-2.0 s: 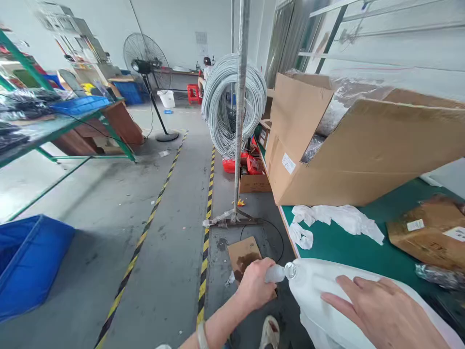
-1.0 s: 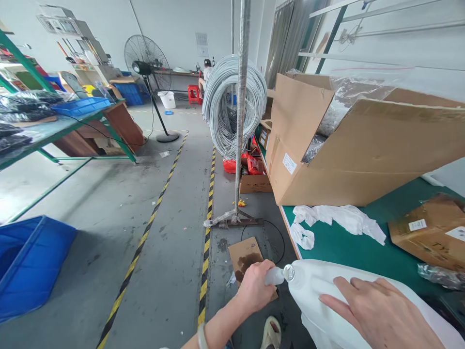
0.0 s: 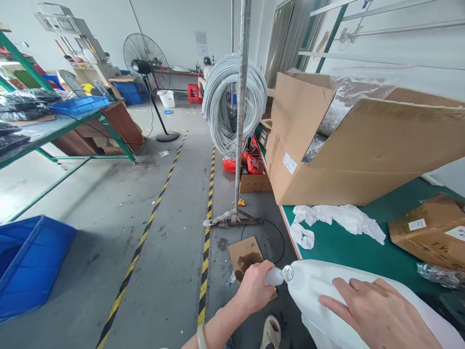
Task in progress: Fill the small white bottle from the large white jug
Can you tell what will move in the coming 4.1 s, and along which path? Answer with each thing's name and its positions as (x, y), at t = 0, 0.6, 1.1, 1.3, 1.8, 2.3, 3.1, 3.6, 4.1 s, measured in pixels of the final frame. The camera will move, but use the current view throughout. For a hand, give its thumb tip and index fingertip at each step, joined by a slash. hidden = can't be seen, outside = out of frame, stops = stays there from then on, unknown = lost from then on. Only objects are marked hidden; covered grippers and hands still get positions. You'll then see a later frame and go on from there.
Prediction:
right hand: (340, 294)/(334, 294) (330, 298)/(339, 298) (333, 297)/(337, 299) (331, 298)/(337, 300) (336, 297)/(336, 302) (331, 298)/(336, 296) (345, 299)/(342, 299) (342, 300)/(340, 297) (339, 298)/(338, 297)

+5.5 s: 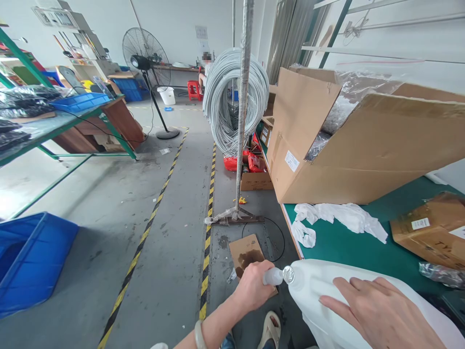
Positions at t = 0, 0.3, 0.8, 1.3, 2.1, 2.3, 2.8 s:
right hand: (342, 295)/(338, 299) (338, 293)/(336, 293) (333, 291)/(333, 293) (331, 293)/(336, 294) (334, 293)/(335, 294) (336, 293)/(335, 293) (339, 292)/(335, 294)

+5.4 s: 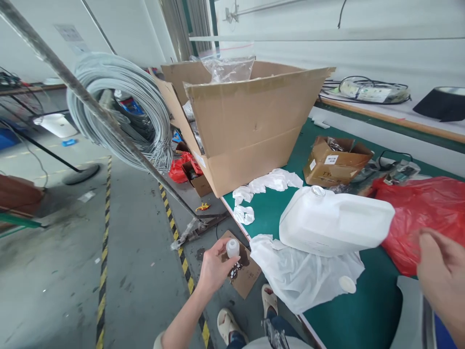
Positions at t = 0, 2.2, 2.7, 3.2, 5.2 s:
small translucent white bottle: (232, 250) (267, 259) (268, 261) (267, 259) (269, 263)
white jug screw cap: (347, 284) hidden hidden (349, 192) hidden
left hand: (237, 255)/(235, 243) (273, 259)/(269, 251) (273, 260)/(270, 252) (268, 263)/(268, 251) (275, 262)/(272, 255)

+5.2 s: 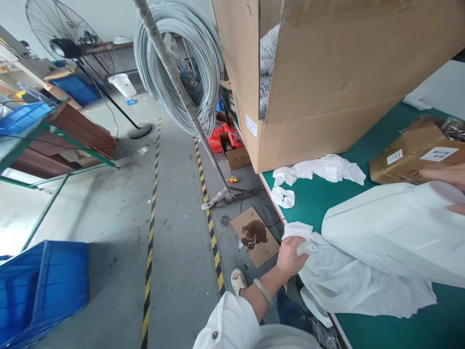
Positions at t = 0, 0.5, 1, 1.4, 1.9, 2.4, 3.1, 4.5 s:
small translucent white bottle: (304, 248) (304, 247) (304, 246) (303, 245) (303, 244) (303, 242) (307, 237) (359, 207)
white jug screw cap: hidden (437, 192) (434, 190) (431, 187) (432, 188) (433, 188) (423, 189) outside
left hand: (312, 249)/(308, 241) (312, 248)/(307, 240) (311, 248)/(308, 239) (311, 247)/(307, 238) (310, 247)/(306, 238) (308, 246)/(305, 237) (311, 243)/(313, 231) (362, 218)/(364, 201)

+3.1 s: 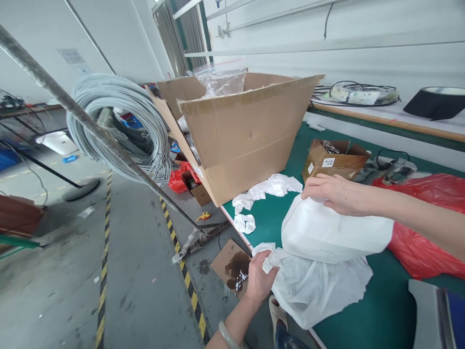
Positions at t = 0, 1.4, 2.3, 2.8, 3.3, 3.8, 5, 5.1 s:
small translucent white bottle: (270, 263) (284, 226) (294, 202) (296, 201) (298, 204) (301, 225) (279, 264) (280, 269)
white jug screw cap: (314, 201) (329, 176) (402, 230) (409, 237) (405, 238) (336, 217) (312, 193) (312, 193)
left hand: (275, 267)/(274, 254) (287, 235)/(286, 220) (290, 212)/(297, 203) (290, 211)/(297, 206) (298, 215)/(300, 213) (308, 237)/(310, 221) (285, 271)/(284, 253) (285, 275)/(284, 258)
right hand: (324, 200)/(308, 203) (346, 178)/(322, 178) (425, 239)/(402, 218) (437, 251)/(409, 221) (430, 251)/(405, 222) (360, 230)/(337, 205) (316, 202)/(306, 192) (311, 197)/(315, 195)

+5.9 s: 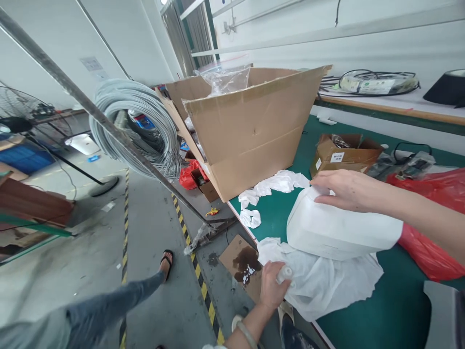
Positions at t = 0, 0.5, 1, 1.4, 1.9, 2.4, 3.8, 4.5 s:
small translucent white bottle: (285, 274) (284, 273) (286, 274) (287, 276) (286, 275) (288, 277) (297, 277) (298, 279)
large white cloth: (323, 281) (323, 281) (323, 281) (323, 281) (323, 281) (323, 281) (310, 263) (317, 265)
left hand: (288, 281)/(288, 266) (286, 280)/(288, 265) (292, 280)/(288, 266) (295, 280)/(288, 267) (293, 278)/(288, 266) (290, 282)/(291, 267) (272, 270)/(268, 258) (291, 279)/(300, 281)
right hand: (316, 195)/(317, 191) (310, 193)/(317, 191) (310, 195)/(320, 192) (307, 198)/(329, 196) (313, 315)/(327, 333) unknown

